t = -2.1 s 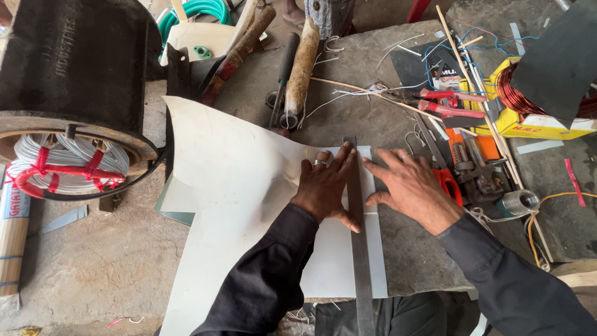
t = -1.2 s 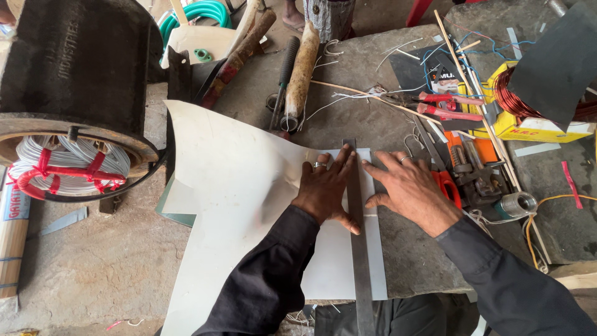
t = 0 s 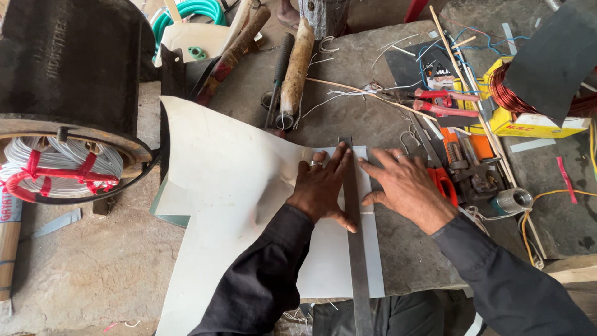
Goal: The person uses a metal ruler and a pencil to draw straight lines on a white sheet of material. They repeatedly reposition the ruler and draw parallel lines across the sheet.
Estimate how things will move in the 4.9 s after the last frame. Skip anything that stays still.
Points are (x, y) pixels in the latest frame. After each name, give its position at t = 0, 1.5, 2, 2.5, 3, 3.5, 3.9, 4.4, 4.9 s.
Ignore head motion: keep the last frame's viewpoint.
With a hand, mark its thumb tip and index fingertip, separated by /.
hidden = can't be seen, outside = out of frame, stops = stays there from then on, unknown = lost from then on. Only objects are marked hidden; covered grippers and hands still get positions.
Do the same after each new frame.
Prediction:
long metal ruler: (355, 239) (358, 259) (357, 258) stops
small white folded strip: (365, 183) (368, 224) (371, 253) stops
right hand: (366, 205)/(361, 162) (372, 256)/(366, 208) (373, 290)/(367, 235) (374, 290)/(367, 236) stops

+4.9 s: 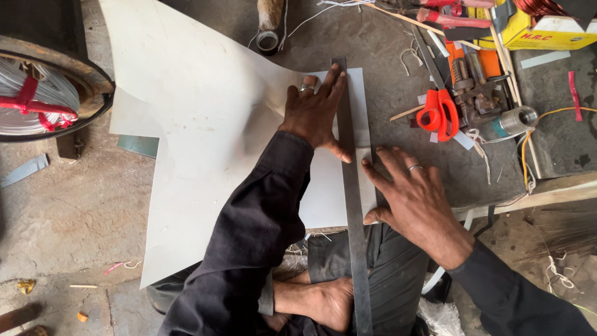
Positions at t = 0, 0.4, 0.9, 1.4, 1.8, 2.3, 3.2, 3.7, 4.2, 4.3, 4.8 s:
small white folded strip: (367, 186) (367, 185) (367, 184) (366, 185) (366, 186) (366, 187) (373, 151) stops
right hand: (368, 224)/(364, 166) (368, 225)/(364, 168) (367, 224)/(363, 168) (366, 225)/(363, 166) (368, 225)/(363, 166) (367, 227)/(363, 166) (381, 247)/(376, 245) (373, 233)/(363, 233) (361, 230)/(356, 232) stops

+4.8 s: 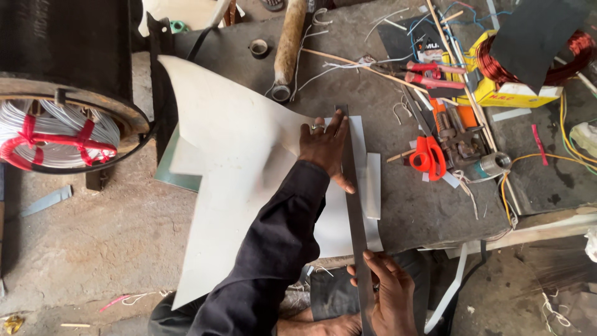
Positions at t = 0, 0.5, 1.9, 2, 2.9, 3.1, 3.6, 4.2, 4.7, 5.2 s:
long metal ruler: (356, 221) (356, 220) (355, 213) (355, 212) (355, 199) stops
small white folded strip: (373, 186) (373, 186) (371, 182) (367, 177) (360, 146) stops
left hand: (345, 198)/(343, 117) (346, 195)/(345, 113) (348, 200)/(344, 116) (348, 199)/(344, 116) (347, 200)/(342, 116) (348, 199)/(344, 115) (344, 199)/(354, 119) stops
right hand: (368, 252)/(362, 255) (369, 259)/(363, 258) (369, 205)/(373, 171) (368, 200)/(370, 165) (361, 164)/(357, 122) (359, 164)/(355, 122) (356, 166)/(369, 88) (369, 158)/(368, 126) (359, 170)/(361, 120) (363, 178)/(359, 122)

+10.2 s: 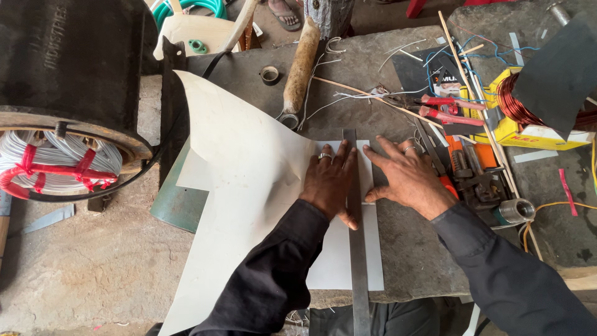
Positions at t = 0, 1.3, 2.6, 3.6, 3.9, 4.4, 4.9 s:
long metal ruler: (356, 234) (357, 235) (356, 235) (357, 249) stops
small white folded strip: (366, 173) (365, 172) (365, 172) (369, 205) (371, 232) (372, 246) (372, 246)
right hand: (369, 206)/(363, 151) (368, 205)/(364, 150) (369, 206)/(366, 151) (369, 241)/(366, 183) (373, 270)/(368, 209) (373, 283)/(369, 222) (373, 286)/(368, 225)

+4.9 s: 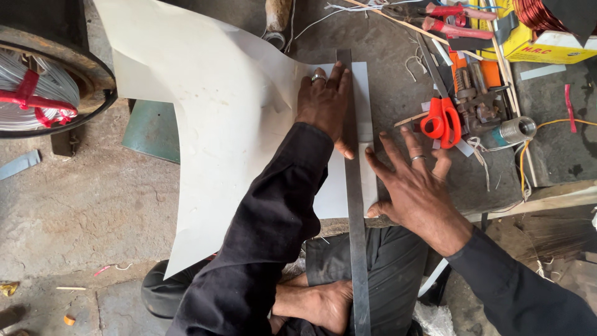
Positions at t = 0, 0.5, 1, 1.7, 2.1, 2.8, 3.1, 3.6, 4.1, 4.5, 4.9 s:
small white folded strip: (368, 179) (368, 181) (384, 177) (378, 182) (378, 182) (378, 182) (378, 182) (375, 182) (368, 178) stops
right hand: (370, 217)/(366, 155) (369, 218)/(363, 154) (385, 214)/(385, 153) (363, 233)/(357, 241) (365, 233)/(356, 238) (365, 234)/(357, 239) (368, 234)/(358, 237) (379, 200)/(380, 171) (367, 196)/(367, 170) (367, 197)/(369, 167) (366, 208)/(365, 158)

